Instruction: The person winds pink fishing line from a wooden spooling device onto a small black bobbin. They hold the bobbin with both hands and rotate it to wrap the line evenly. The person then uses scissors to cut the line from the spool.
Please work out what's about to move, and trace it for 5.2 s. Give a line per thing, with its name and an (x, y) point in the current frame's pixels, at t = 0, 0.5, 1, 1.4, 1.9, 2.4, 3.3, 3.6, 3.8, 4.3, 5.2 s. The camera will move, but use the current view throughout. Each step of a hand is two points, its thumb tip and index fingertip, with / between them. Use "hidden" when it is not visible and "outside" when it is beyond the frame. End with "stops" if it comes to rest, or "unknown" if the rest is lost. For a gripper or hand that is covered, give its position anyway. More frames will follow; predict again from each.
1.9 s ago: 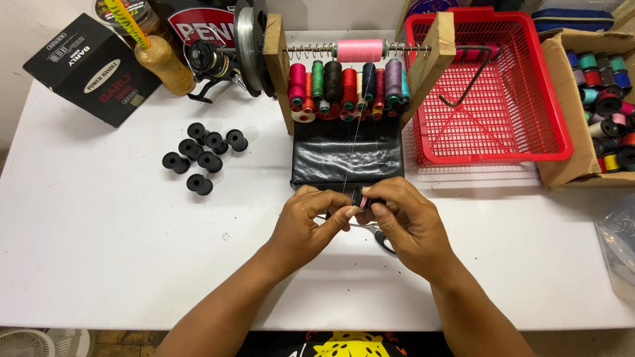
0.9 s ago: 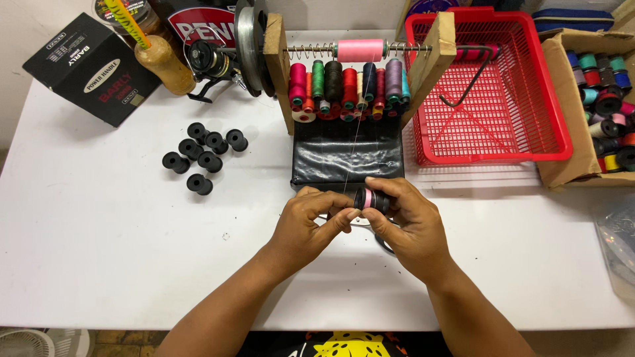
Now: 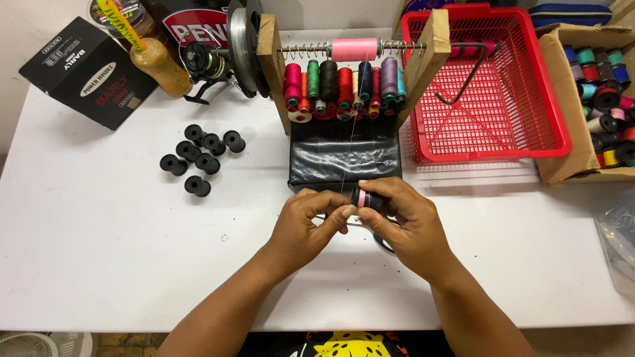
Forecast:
right hand: (363, 211)/(363, 184) (363, 213)/(365, 187) (366, 215)/(362, 185) (369, 211)/(364, 186) (374, 207)/(366, 180) (374, 209)/(365, 183) (374, 197)/(364, 177) (364, 205)/(363, 176) (367, 204)/(366, 177) (373, 205)/(366, 175) (376, 200)/(367, 173)

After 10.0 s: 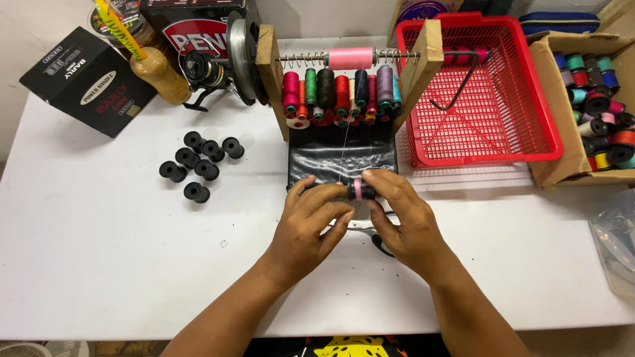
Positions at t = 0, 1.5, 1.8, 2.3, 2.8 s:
right hand: (372, 203)/(363, 175) (374, 207)/(368, 174) (375, 206)/(365, 179) (373, 210)/(374, 190) (370, 210)/(360, 191)

